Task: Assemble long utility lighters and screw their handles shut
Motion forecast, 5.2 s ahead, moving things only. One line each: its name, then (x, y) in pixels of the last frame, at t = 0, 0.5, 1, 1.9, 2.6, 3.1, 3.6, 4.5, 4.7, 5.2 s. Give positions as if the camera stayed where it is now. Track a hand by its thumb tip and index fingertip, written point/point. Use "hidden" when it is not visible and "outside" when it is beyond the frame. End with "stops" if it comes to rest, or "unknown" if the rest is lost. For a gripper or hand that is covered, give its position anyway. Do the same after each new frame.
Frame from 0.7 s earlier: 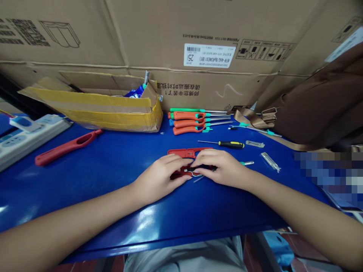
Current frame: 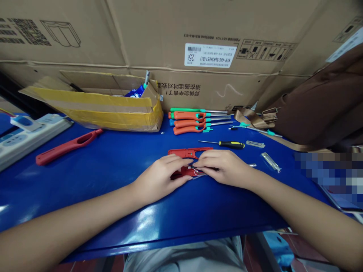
green plastic trigger: (243, 125) (243, 125) (243, 125) (237, 128) (242, 117) (202, 162) (196, 165) (194, 166) stops
left hand: (193, 177)/(195, 164) (191, 177)/(195, 165) (185, 174)/(193, 165) stops
right hand: (200, 168)/(194, 169) (202, 164)/(196, 162) (253, 135)/(249, 129) (236, 130)/(239, 132) (237, 119)/(241, 124) (209, 166)/(210, 167) (202, 169)/(203, 170) (203, 169)/(203, 173) stops

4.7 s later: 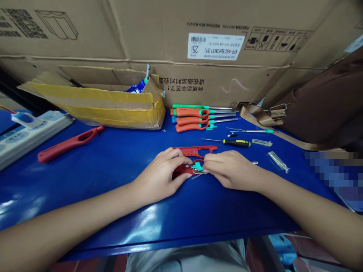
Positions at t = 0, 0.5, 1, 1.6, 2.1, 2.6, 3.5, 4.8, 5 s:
left hand: (190, 173)/(193, 165) (190, 173)/(195, 164) (189, 174)/(200, 167) (188, 173)/(199, 169) (189, 174)/(200, 167) (188, 174)/(201, 166) (187, 175)/(200, 170) stops
right hand: (208, 168)/(208, 174) (209, 170)/(207, 174) (206, 176)/(205, 173) (205, 175)/(198, 172) (208, 165)/(209, 163) (207, 171)/(209, 171) (210, 168)/(207, 167) (216, 168)/(213, 173) (215, 168)/(213, 172)

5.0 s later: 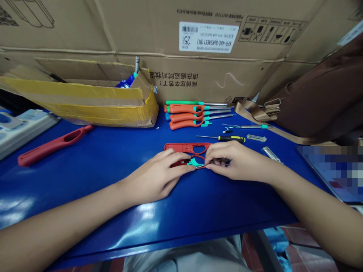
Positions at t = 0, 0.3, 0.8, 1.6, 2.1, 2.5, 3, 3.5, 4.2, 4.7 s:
clear fuel cartridge: (271, 155) (271, 155) (271, 155) hidden hidden (182, 156) (174, 150) (175, 158) stops
left hand: (181, 173)/(197, 169) (181, 173)/(197, 170) (181, 172)/(196, 169) (181, 170)/(191, 164) (189, 173)/(192, 152) (178, 158)/(182, 146) (173, 159)/(177, 154) (176, 166)/(179, 158) stops

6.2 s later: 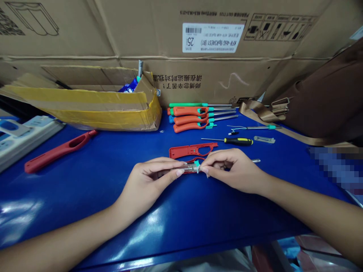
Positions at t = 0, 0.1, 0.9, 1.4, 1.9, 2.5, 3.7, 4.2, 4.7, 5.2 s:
clear fuel cartridge: (188, 169) (188, 169) (188, 170) (189, 172) (178, 173) (179, 171) (184, 171) stops
left hand: (184, 171)/(189, 165) (184, 171)/(188, 165) (182, 174)/(192, 168) (185, 174)/(194, 168) (176, 177)/(183, 171) (175, 173)/(182, 171) (178, 176)/(191, 171) (178, 176)/(192, 172) (178, 175)/(189, 167) (180, 180)/(195, 169)
right hand: (201, 169)/(199, 173) (201, 169)/(200, 174) (203, 167)/(202, 171) (202, 169)/(202, 173) (206, 172)/(194, 165) (207, 188)/(189, 173) (208, 186)/(190, 173) (207, 189)/(191, 174) (215, 153)/(209, 150) (209, 169)/(207, 168)

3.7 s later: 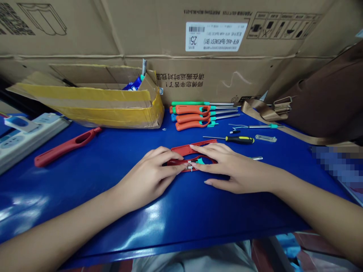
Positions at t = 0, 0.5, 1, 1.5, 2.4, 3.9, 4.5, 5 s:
red handle cover half: (193, 147) (193, 147) (193, 148) (196, 147) (196, 147) (198, 145) (194, 156) (193, 159)
left hand: (179, 172)/(192, 167) (180, 172)/(193, 169) (180, 171)/(190, 163) (182, 176)/(196, 166) (186, 181)/(198, 167) (183, 172)/(191, 155) (177, 167)/(183, 152) (177, 168)/(182, 158)
right hand: (209, 182)/(192, 170) (208, 185)/(192, 170) (216, 150)/(210, 148) (210, 166)/(208, 165) (209, 165)/(206, 167) (214, 150)/(214, 150) (208, 163)/(200, 149) (205, 165)/(197, 154)

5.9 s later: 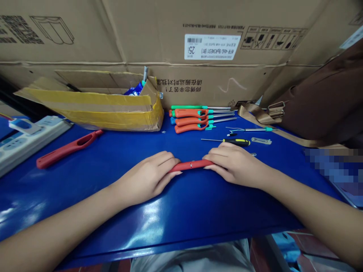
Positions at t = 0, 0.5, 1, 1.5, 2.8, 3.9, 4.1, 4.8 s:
red lighter body with metal tube: (193, 166) (194, 167) (187, 154) (190, 161) (197, 168) (204, 169) stops
red handle cover half: (192, 164) (190, 164) (182, 152) (185, 159) (193, 166) (199, 168) stops
green plastic trigger: (200, 161) (201, 161) hidden hidden (203, 165) (208, 168) stops
black and yellow screwdriver: (230, 141) (230, 141) (230, 141) (230, 141) (200, 141) (207, 137) stops
left hand: (180, 173)/(183, 169) (184, 175)/(190, 162) (170, 162)/(176, 156) (177, 170)/(184, 164) (179, 177)/(183, 164) (177, 163)/(177, 151) (172, 154)/(172, 142) (172, 152)/(173, 152)
right hand: (207, 167)/(203, 163) (206, 169)/(196, 161) (224, 155)/(222, 143) (213, 159)/(210, 159) (200, 144)/(201, 142) (208, 133)/(213, 138) (209, 135)/(215, 142) (210, 134)/(211, 136)

